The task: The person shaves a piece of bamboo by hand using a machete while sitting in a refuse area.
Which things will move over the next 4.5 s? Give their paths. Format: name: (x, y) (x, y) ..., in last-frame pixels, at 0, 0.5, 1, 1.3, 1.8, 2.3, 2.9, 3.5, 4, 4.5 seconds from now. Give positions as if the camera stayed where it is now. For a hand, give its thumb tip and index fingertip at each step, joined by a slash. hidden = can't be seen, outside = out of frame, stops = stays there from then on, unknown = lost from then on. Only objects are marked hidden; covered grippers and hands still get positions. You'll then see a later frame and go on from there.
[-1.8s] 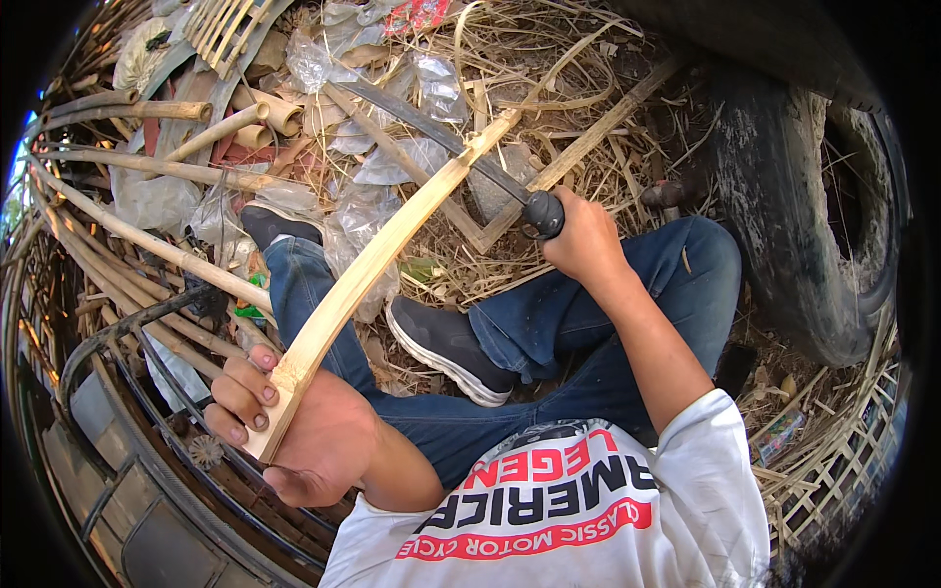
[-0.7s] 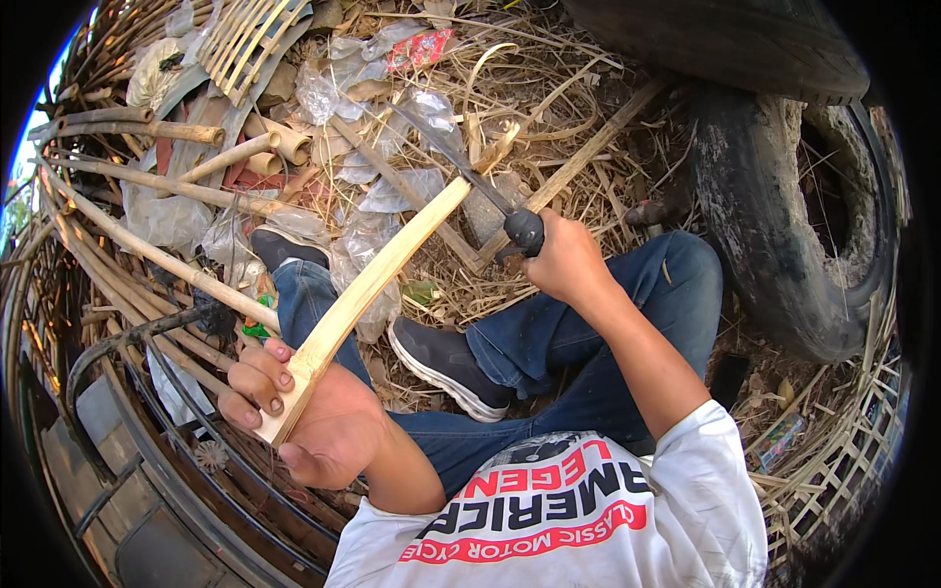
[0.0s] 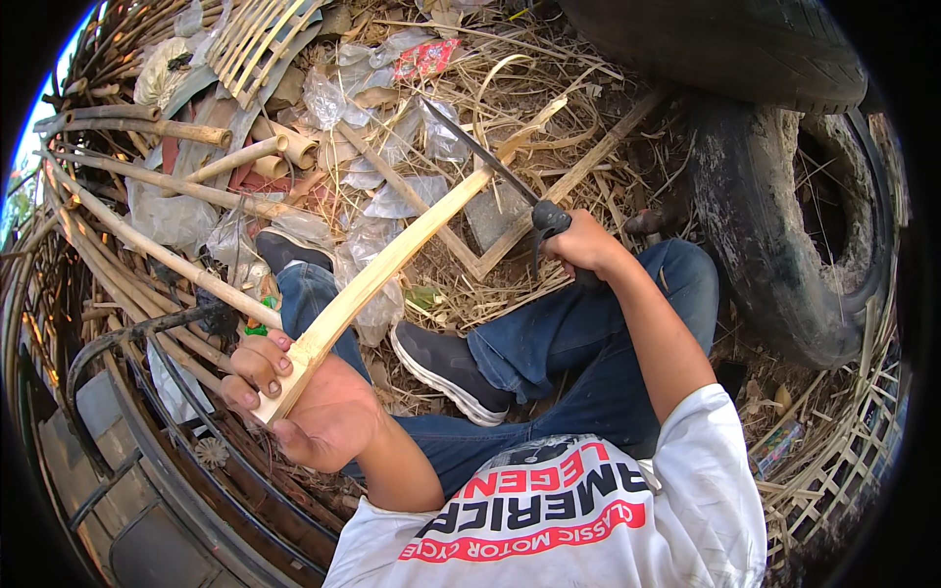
machete with black handle: (504, 173) (514, 178) (486, 182) (512, 174) (501, 205) (390, 225) (442, 205) (429, 199) (444, 200) (462, 197)
flat pale bamboo strip: (379, 270) (380, 274) (368, 279) (378, 272) (364, 284) (390, 287) (372, 314) (383, 299) (363, 301) (383, 282)
left hand: (284, 434)/(254, 396) (280, 428)/(265, 404) (280, 421)/(256, 391) (276, 423)/(251, 390) (289, 423)/(263, 398) (290, 456)/(310, 433) (279, 464)/(311, 423) (254, 442)/(294, 418) (248, 427)/(292, 414) (236, 420)/(276, 410)
right hand: (551, 250)/(551, 246) (570, 235)/(573, 218) (557, 245)/(561, 228) (572, 236)/(577, 222) (538, 259)/(542, 240) (500, 300)/(492, 267) (516, 286)/(517, 257) (505, 277)/(507, 251) (503, 281)/(505, 256) (527, 271)/(530, 249)

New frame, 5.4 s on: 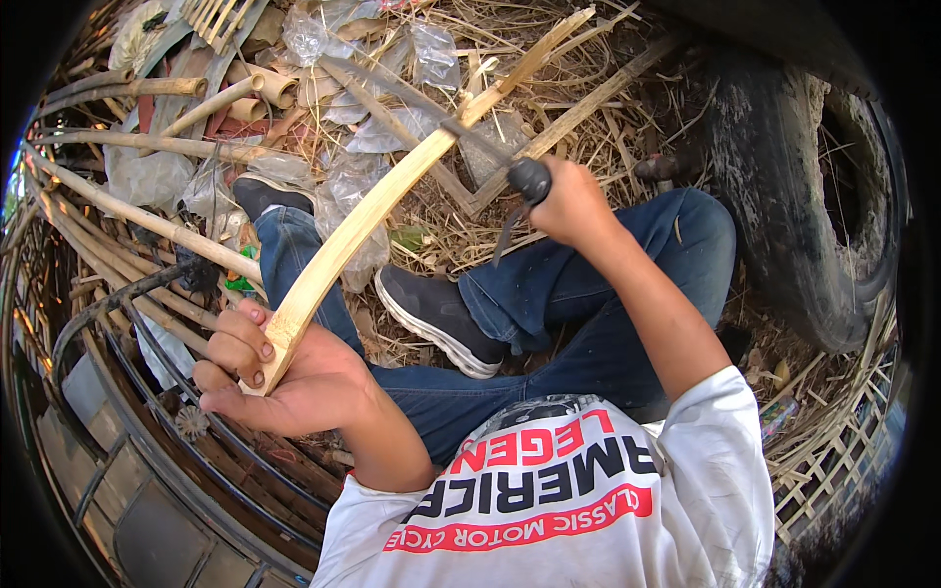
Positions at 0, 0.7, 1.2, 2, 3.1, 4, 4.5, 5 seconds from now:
machete with black handle: (453, 126) (499, 105) (412, 146) (483, 122) (486, 180) (479, 165) (458, 165) (458, 168)
flat pale bamboo strip: (365, 215) (368, 201) (359, 201) (249, 292) (143, 492) (135, 434) (188, 399) (226, 354)
left hand: (197, 408)/(246, 387) (185, 404)/(238, 388) (189, 390)/(239, 384) (118, 496)/(171, 473) unknown
right hand: (530, 205)/(531, 184) (561, 177)/(567, 172) (533, 217)/(537, 187) (548, 205)/(555, 198) (523, 246)/(533, 222) (538, 224)/(542, 211) (534, 221)/(532, 205) (533, 229)/(529, 210)

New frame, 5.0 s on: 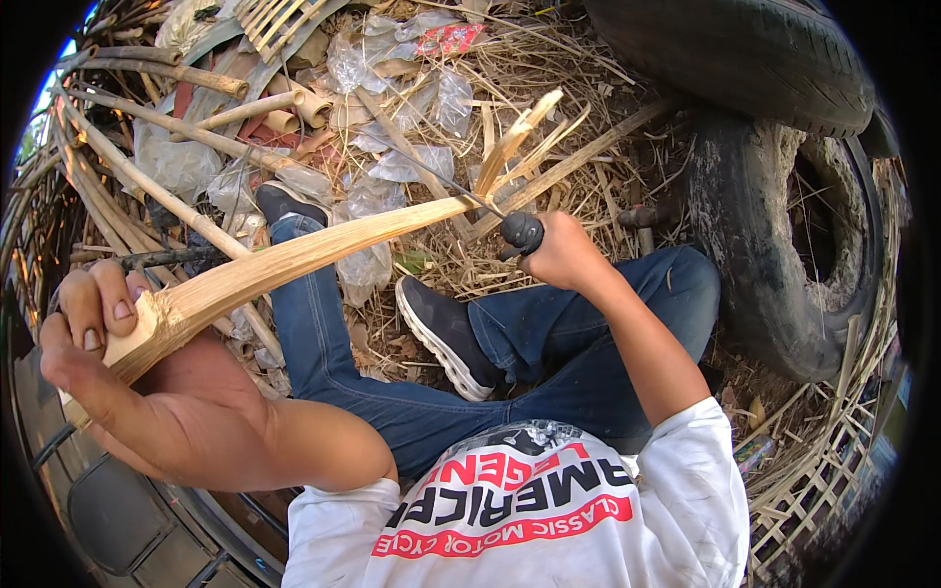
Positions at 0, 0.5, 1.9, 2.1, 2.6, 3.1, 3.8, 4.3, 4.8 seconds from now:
machete with black handle: (473, 197) (456, 198) (459, 150) (500, 174) (429, 136) (478, 168) (486, 181) (504, 184) (506, 190)
flat pale bamboo strip: (301, 254) (297, 257) (206, 134) (368, 85) (245, 57) (315, 93) (339, 95) (371, 108) (349, 115)
left hand: (46, 365)/(89, 334) (52, 370)/(95, 351) (330, 203)/(129, 103) (249, 305)/(155, 170) (174, 357)/(160, 287) (179, 348)/(168, 296) (380, 106)/(333, 76) (462, 169)/(402, 113) (428, 195)/(346, 75)
right hand: (530, 257)/(529, 241) (529, 260)/(527, 246) (528, 238)/(539, 222) (540, 243)/(551, 232) (513, 225)/(512, 209) (537, 234)/(543, 223) (539, 243)/(544, 233) (550, 245)/(558, 241) (548, 247)/(558, 241)

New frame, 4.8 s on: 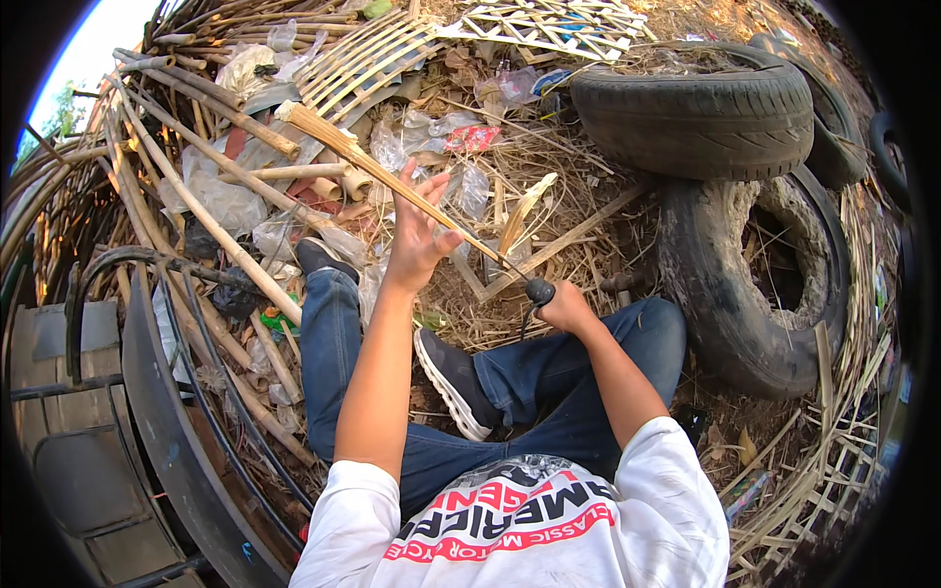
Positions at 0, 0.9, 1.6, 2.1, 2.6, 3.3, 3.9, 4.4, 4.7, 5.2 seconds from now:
machete with black handle: (506, 263) (499, 236) (470, 233) (516, 221) (522, 213) (521, 266) (559, 190) (561, 249) (570, 248) (553, 232)
flat pale bamboo strip: (400, 187) (405, 127) (430, 195) (430, 195) (437, 182) (345, 172) (376, 259) (409, 283) (452, 288) (424, 294)
thin bamboo sliver: hidden hidden hidden hidden hidden hidden hidden hidden (392, 248) (357, 271)
left hand: (457, 235)/(406, 157) (265, 280)/(246, 243) (299, 276)/(263, 251) (463, 235)/(447, 216) (453, 219)/(463, 215) (404, 196)/(394, 196) (472, 270)/(465, 274) (498, 321)/(488, 322) (399, 236)/(373, 240) (428, 308)/(448, 302)
right hand: (539, 309)/(548, 306) (528, 286)/(536, 281) (535, 301)/(547, 302) (544, 299)/(545, 297) (550, 299)/(547, 291) (573, 339)/(576, 335) (553, 302)/(561, 312) (550, 339)/(557, 324) (554, 347)/(562, 331) (544, 372)/(552, 349)

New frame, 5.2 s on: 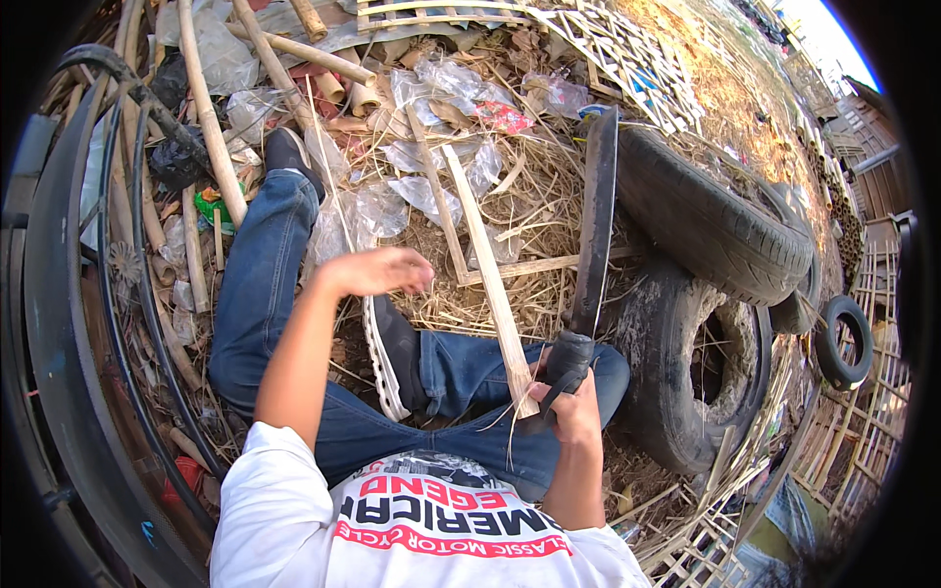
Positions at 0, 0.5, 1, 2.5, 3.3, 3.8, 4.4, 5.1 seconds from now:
machete with black handle: (593, 265) (565, 261) (634, 244) (623, 234) (654, 201) (657, 202) (625, 225) (622, 281)
flat pale bamboo strip: (490, 276) (469, 225) (533, 205) (624, 295) (621, 286) (612, 268) (627, 262) (576, 209)
left hand: (429, 274)/(433, 271) (486, 246)/(509, 260) (512, 296)/(512, 286) (536, 381)/(510, 366) (518, 379)/(489, 365) (527, 365)/(503, 349) (506, 359)/(503, 349) (511, 287)/(510, 301)
right hand: (529, 388)/(540, 369) (505, 385)/(511, 372) (560, 376)/(577, 364) (697, 317)/(713, 294) (715, 299)/(729, 279) (691, 313)/(715, 292) (631, 349)/(648, 332) (572, 368)/(574, 348)

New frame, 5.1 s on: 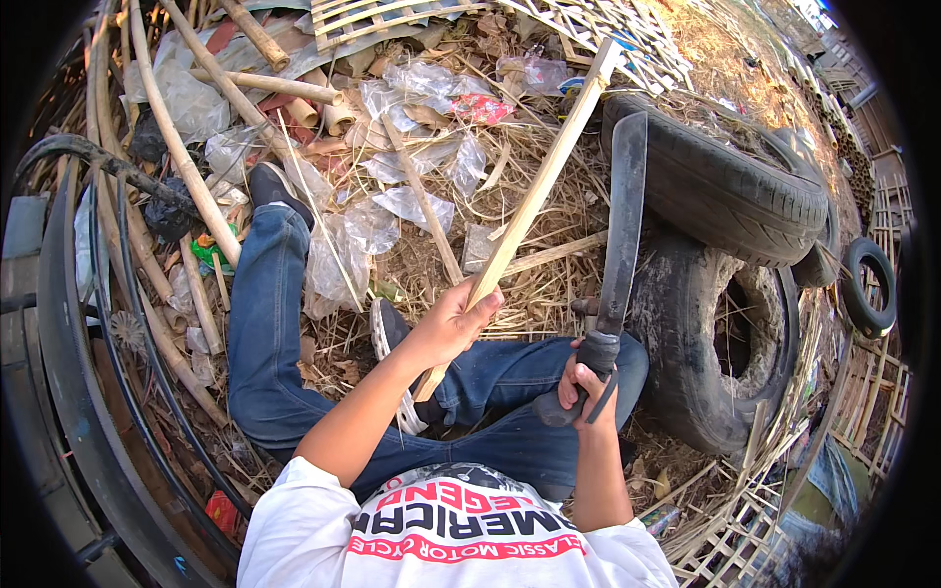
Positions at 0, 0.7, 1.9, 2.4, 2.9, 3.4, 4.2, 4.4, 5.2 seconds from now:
machete with black handle: (619, 265) (585, 255) (628, 316) (619, 297) (619, 301) (612, 301) (703, 358) (683, 301) (699, 265)
flat pale bamboo strip: (529, 209) (399, 189) (335, 261) (338, 265) (328, 271) (337, 263) (371, 259) (395, 274) (526, 319)
left hand: (495, 292)/(499, 305) (417, 254)/(434, 263) (343, 265)/(358, 270) (339, 266)/(357, 271) (325, 259)/(346, 262) (330, 251)/(355, 255) (356, 299)/(433, 287) (375, 317)/(457, 308) (463, 342)/(469, 275)
right hand: (575, 367)/(578, 342) (545, 369)/(560, 340) (667, 333)/(679, 300) (665, 305)/(673, 268) (659, 304)/(668, 269) (657, 304)/(669, 269) (692, 478)/(721, 450) (614, 420)/(636, 399) (649, 387)/(677, 350)

